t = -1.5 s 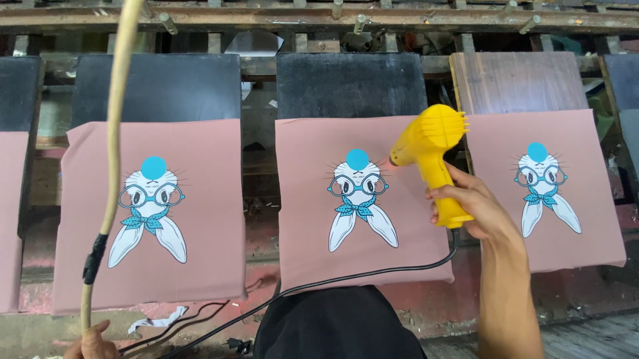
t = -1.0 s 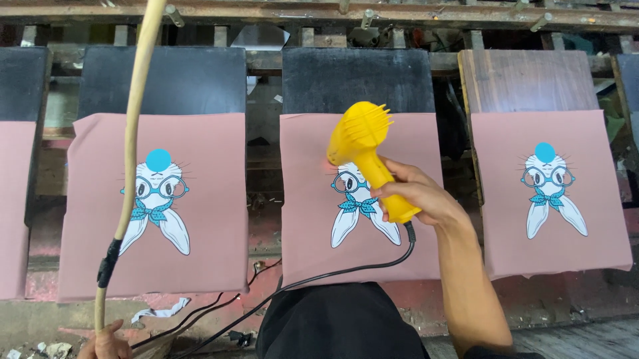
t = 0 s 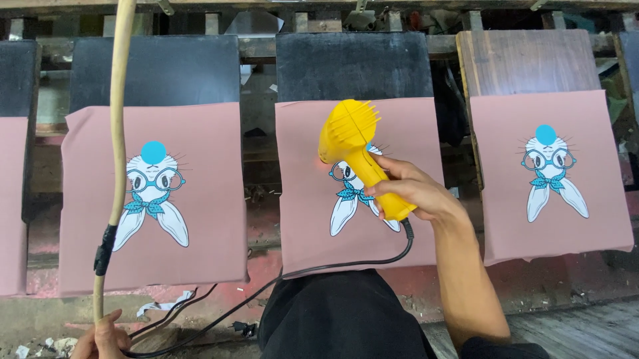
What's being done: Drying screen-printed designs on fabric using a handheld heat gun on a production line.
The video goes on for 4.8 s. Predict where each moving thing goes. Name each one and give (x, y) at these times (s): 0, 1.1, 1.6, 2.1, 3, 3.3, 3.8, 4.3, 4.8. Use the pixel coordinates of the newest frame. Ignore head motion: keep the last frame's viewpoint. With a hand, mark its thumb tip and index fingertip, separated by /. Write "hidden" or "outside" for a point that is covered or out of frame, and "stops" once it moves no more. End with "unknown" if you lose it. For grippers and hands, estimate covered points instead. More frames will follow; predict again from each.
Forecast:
yellow heat gun with black cord: (358, 153) (373, 157) (425, 165) (390, 168) (392, 167) (434, 174) (369, 181) (390, 188) (399, 193)
beige power cable with black tape: (111, 227) (107, 241) (111, 213) (105, 232) (113, 240) (118, 222) (109, 241) (123, 220) (124, 229)
left hand: (103, 314)/(118, 313) (99, 327)/(113, 324) (99, 305)/(117, 305) (100, 316)/(118, 319) (102, 325)/(119, 327) (105, 309)/(122, 310) (99, 325)/(118, 324) (115, 313)/(134, 317) (116, 320)/(130, 314)
right hand: (366, 191)/(353, 166) (379, 200)/(365, 167) (425, 208)/(419, 177) (399, 213)/(384, 175) (399, 210)/(387, 173) (437, 217)/(429, 183) (382, 227)/(369, 185) (400, 235)/(389, 191) (411, 239)/(395, 195)

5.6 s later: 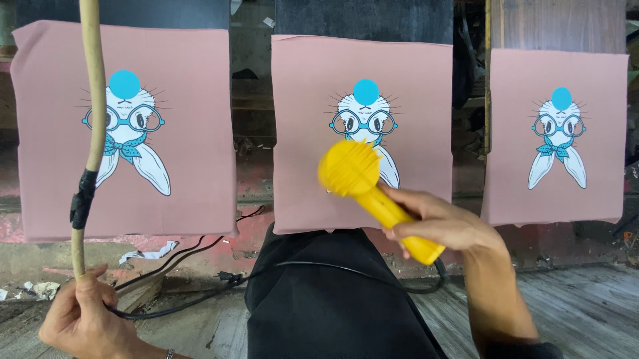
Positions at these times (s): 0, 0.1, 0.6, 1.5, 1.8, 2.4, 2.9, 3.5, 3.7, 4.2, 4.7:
yellow heat gun with black cord: (367, 191) (368, 205) (375, 205) (435, 193) (417, 170) (438, 156) (454, 121) (312, 81) (189, 82) outside (85, 61)
beige power cable with black tape: (90, 173) (92, 170) (92, 155) (77, 136) (77, 127) (48, 129) (30, 155) (4, 117) outside outside outside
left hand: (83, 268)/(112, 283) (85, 267)/(115, 286) (87, 255)/(108, 254) (83, 246)/(102, 242) (72, 234)/(92, 234) (57, 242)/(78, 239) (36, 262)/(62, 267) outside outside outside outside
right hand: (389, 235)/(365, 188) (394, 247)/(367, 202) (400, 247)/(372, 203) (454, 238)/(433, 192) (436, 219)/(419, 170) (451, 202)/(442, 153) (467, 166)/(448, 129) (329, 136)/(320, 115) (203, 136)/(203, 107) outside/(16, 76) (75, 111)/(102, 82)

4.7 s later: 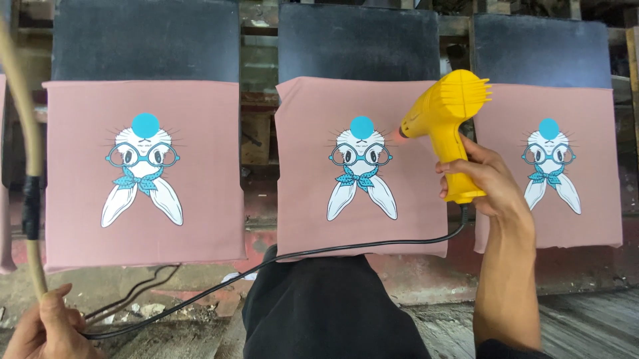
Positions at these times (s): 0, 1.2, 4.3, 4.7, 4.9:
yellow heat gun with black cord: (445, 128) (405, 134) (368, 155) (431, 160) (375, 158)
beige power cable with black tape: (33, 179) (91, 186) (77, 202) (93, 182) (83, 188)
left hand: (51, 293)/(67, 286) (81, 290)/(94, 284) (76, 294)/(96, 292) (85, 280)/(95, 277) (79, 288)/(90, 284)
right hand: (442, 167)/(435, 140) (403, 176)/(399, 142) (375, 201)/(365, 163) (428, 204)/(424, 171) (377, 204)/(371, 165)

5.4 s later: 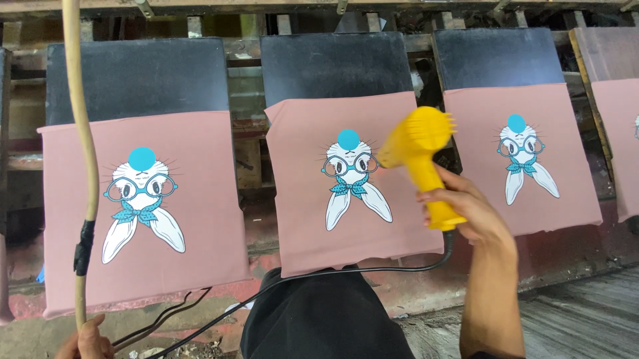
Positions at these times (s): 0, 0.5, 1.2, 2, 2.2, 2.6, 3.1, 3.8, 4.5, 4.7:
yellow heat gun with black cord: (419, 159) (361, 171) (414, 169) (425, 182) (396, 185) (406, 181) (370, 194) (379, 208) (371, 206) (372, 240)
beige power cable with black tape: hidden hidden (95, 217) (99, 230) (101, 232) (86, 263) (101, 268) (113, 285) (116, 306) (118, 298)
right hand: (422, 198)/(415, 173) (374, 211)/(359, 178) (418, 210)/(410, 179) (427, 221)/(419, 195) (403, 228)/(392, 192) (415, 223)/(404, 190) (386, 238)/(369, 199) (397, 254)/(378, 214) (395, 247)/(371, 211) (401, 276)/(371, 236)

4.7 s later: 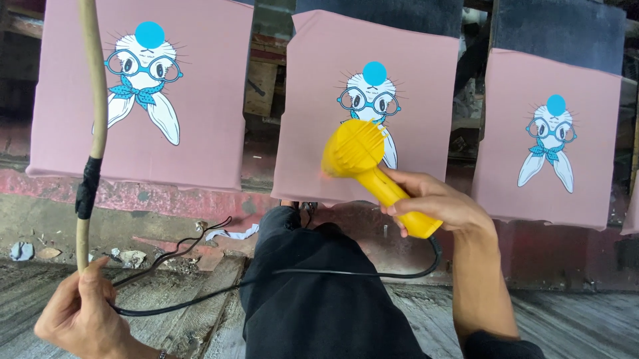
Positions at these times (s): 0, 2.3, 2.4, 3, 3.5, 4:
yellow heat gun with black cord: (368, 171) (422, 103) (421, 76) (150, 21) outside outside
beige power cable with black tape: (95, 161) hidden (50, 86) outside outside outside
right hand: (389, 210)/(368, 170) (418, 148)/(416, 118) (412, 128)/(414, 99) (145, 77)/(160, 46) (50, 46)/(82, 19) (33, 42)/(65, 11)

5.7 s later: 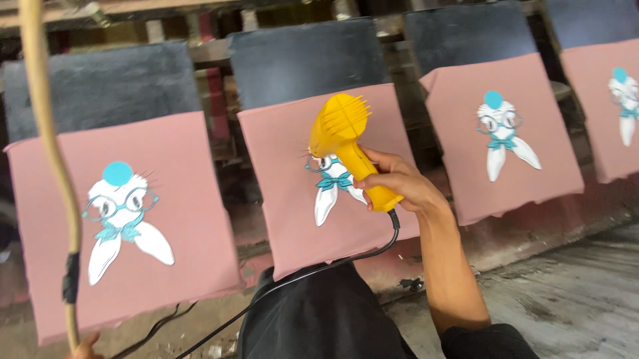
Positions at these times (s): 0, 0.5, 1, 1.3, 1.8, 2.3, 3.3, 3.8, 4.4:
yellow heat gun with black cord: (345, 146) (412, 137) (333, 159) (395, 138) (342, 157) (358, 165) (384, 137) (402, 158) (357, 166)
beige power cable with black tape: hidden hidden hidden (85, 260) (85, 260) (85, 270) (76, 250) (89, 266) (103, 299)
right hand: (356, 184)/(346, 148) (413, 174)/(405, 147) (352, 198)/(334, 164) (403, 180)/(393, 146) (362, 198)/(343, 163) (378, 203)/(357, 168) (394, 180)/(380, 154) (420, 195)/(397, 164) (378, 205)/(354, 176)

